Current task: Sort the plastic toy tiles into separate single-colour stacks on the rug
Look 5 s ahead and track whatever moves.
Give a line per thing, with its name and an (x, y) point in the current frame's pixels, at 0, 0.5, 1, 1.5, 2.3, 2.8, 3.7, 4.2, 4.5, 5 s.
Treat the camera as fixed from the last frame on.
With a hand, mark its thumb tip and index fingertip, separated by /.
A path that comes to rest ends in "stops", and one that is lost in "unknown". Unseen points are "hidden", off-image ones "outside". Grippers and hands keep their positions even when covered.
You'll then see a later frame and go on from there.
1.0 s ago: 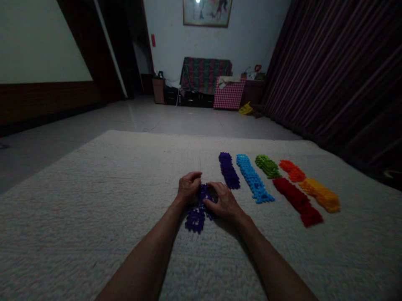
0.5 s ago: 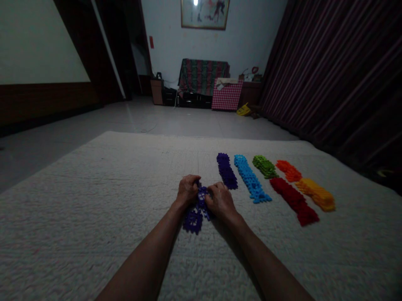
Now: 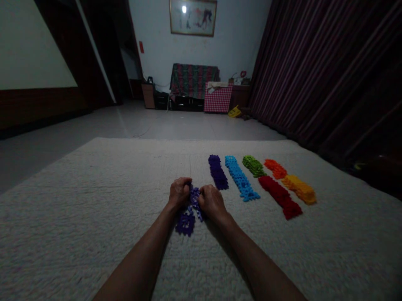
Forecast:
purple square lattice tile: (196, 196) (210, 188) (220, 204) (214, 202) (214, 199) (214, 202) (214, 198) (214, 197) (214, 196) (215, 201)
left hand: (185, 186)/(192, 180) (188, 186)/(193, 182) (204, 217)/(199, 191) (203, 209)/(209, 193) (205, 204)/(211, 193) (207, 201)/(209, 205) (207, 194)/(210, 203) (209, 191)/(210, 195) (212, 197)/(211, 190) (212, 202)/(213, 199)
right hand: (202, 196)/(199, 193) (218, 187)/(213, 181) (221, 211)/(221, 195) (215, 209)/(213, 195) (221, 205)/(216, 200) (222, 199)/(216, 198) (224, 195)/(219, 195) (224, 201)/(217, 195) (227, 202)/(221, 189) (216, 208)/(215, 192)

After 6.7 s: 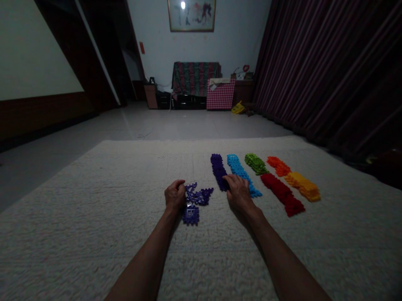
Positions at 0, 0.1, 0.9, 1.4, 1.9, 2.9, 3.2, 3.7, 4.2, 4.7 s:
purple square patterned tile: (191, 215) (191, 215) (191, 214) (221, 205) (221, 198) (226, 188) hidden hidden hidden hidden
purple square lattice tile: (203, 197) (203, 197) (203, 197) (203, 197) (203, 197) (203, 197) (202, 198) (201, 198) (202, 198) (205, 185)
left hand: (182, 185)/(185, 182) (182, 185)/(185, 182) (178, 185)/(182, 180) (179, 185)/(183, 180) (179, 185)/(183, 180) (179, 185)/(183, 181) (181, 185)/(185, 180) (188, 197)/(195, 196) (199, 205)/(201, 194) (200, 194)/(199, 180)
right hand: (231, 190)/(223, 178) (231, 190)/(223, 178) (194, 221)/(187, 215) (221, 199)/(222, 195) (216, 199)/(220, 188) (220, 187)/(225, 179) (206, 202)/(202, 193) (205, 205)/(204, 202) (212, 204)/(206, 201) (210, 193)/(209, 192)

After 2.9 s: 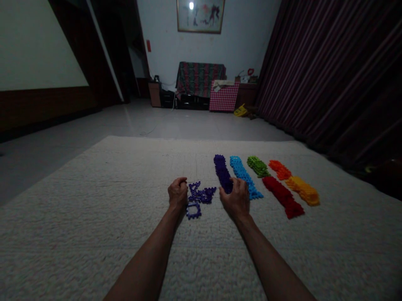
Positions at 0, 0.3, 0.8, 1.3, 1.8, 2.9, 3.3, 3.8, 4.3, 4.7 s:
purple square lattice tile: (206, 196) (205, 196) (204, 196) (204, 197) (208, 185) (230, 191) (229, 191) (229, 191) (211, 199) (214, 206)
left hand: (183, 183)/(187, 179) (185, 183)/(189, 179) (191, 195)/(198, 195) (201, 203)/(203, 192) (203, 192)/(203, 179) (182, 179)/(185, 173) stops
right hand: (223, 187)/(228, 179) (209, 201)/(206, 192) (208, 204)/(208, 201) (215, 202)/(209, 199) (214, 192)/(212, 191) (225, 192)/(234, 182) (224, 192)/(233, 183) (223, 190)/(233, 183) (213, 200)/(211, 199) (214, 199)/(220, 205)

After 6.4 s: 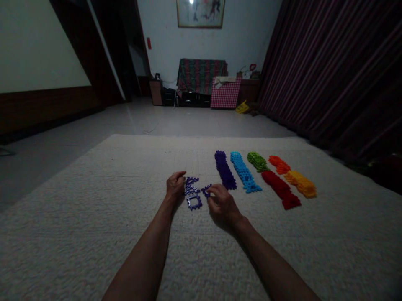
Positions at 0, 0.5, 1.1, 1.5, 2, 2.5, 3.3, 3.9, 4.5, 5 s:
purple hollow square tile: (194, 201) (194, 201) (232, 189) (232, 186) hidden hidden hidden hidden hidden hidden
purple triangular tile: (207, 191) (207, 190) (208, 192) (208, 192) (208, 192) (208, 196) (215, 197) (224, 189) (230, 190) (231, 191)
purple triangular tile: (192, 181) (192, 181) (192, 181) (192, 181) (192, 181) (204, 186) stops
left hand: (182, 178)/(186, 173) (185, 188)/(192, 182) (196, 186)/(199, 182) (192, 184)/(196, 180) (189, 182)/(192, 178) (196, 190)/(203, 184) stops
right hand: (212, 198)/(206, 192) (190, 207)/(193, 199) (227, 191)/(231, 181) (229, 188)/(233, 178) (224, 193)/(221, 184) (210, 203)/(206, 194) (219, 202)/(216, 190) (229, 194)/(224, 183) (237, 192)/(231, 181) (236, 191)/(231, 180)

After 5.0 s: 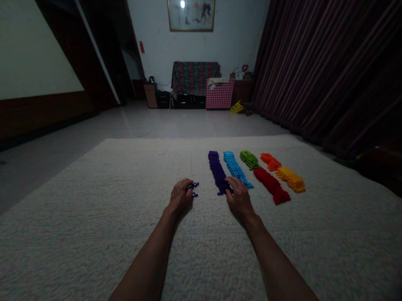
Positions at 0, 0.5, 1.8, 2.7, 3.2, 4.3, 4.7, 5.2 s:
purple triangular tile: (194, 195) (194, 195) (194, 195) (194, 195) (194, 195) (195, 189) (202, 193) (206, 193)
purple triangular tile: (193, 185) (202, 187) (210, 189) (220, 184) (225, 191) hidden hidden hidden
left hand: (189, 189)/(194, 182) (201, 192)/(205, 182) (207, 193)/(211, 190) (204, 188)/(205, 181) (189, 181)/(191, 176) (195, 191)/(197, 189) (205, 193)/(208, 191) (208, 196)/(210, 192)
right hand: (228, 190)/(223, 179) (214, 194)/(209, 184) (213, 186)/(210, 185) (226, 184)/(223, 181) (233, 190)/(226, 187) (215, 195)/(209, 192) (207, 196)/(203, 189) (205, 201)/(206, 187)

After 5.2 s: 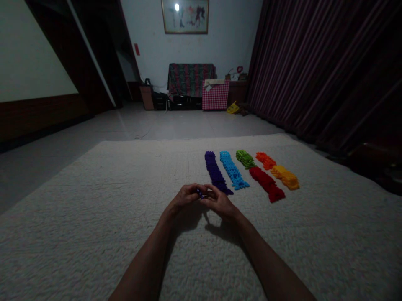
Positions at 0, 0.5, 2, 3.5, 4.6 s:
purple triangular tile: (202, 193) (225, 191) hidden hidden hidden
left hand: (204, 195)/(206, 192) (195, 190)/(196, 183) (192, 189)/(195, 185) (208, 157)/(205, 152) (215, 169)/(215, 164)
right hand: (201, 201)/(202, 187) (214, 192)/(221, 181) (214, 197)/(224, 183) (213, 197)/(220, 179) (213, 191)/(222, 173)

